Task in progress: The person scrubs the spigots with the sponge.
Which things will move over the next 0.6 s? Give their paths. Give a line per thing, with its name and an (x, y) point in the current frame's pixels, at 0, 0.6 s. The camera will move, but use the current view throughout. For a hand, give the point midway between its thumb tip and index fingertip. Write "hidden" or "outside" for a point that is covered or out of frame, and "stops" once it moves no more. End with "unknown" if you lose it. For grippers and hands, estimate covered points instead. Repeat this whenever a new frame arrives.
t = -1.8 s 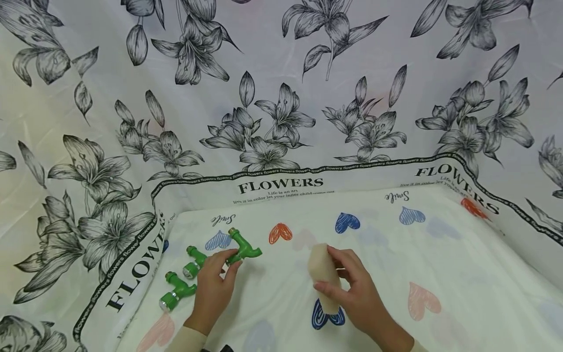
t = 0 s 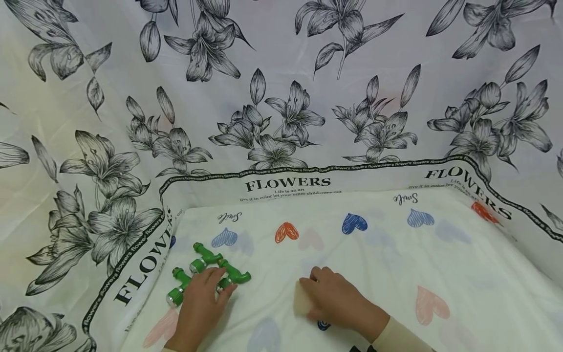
left hand: (226, 282) (262, 288)

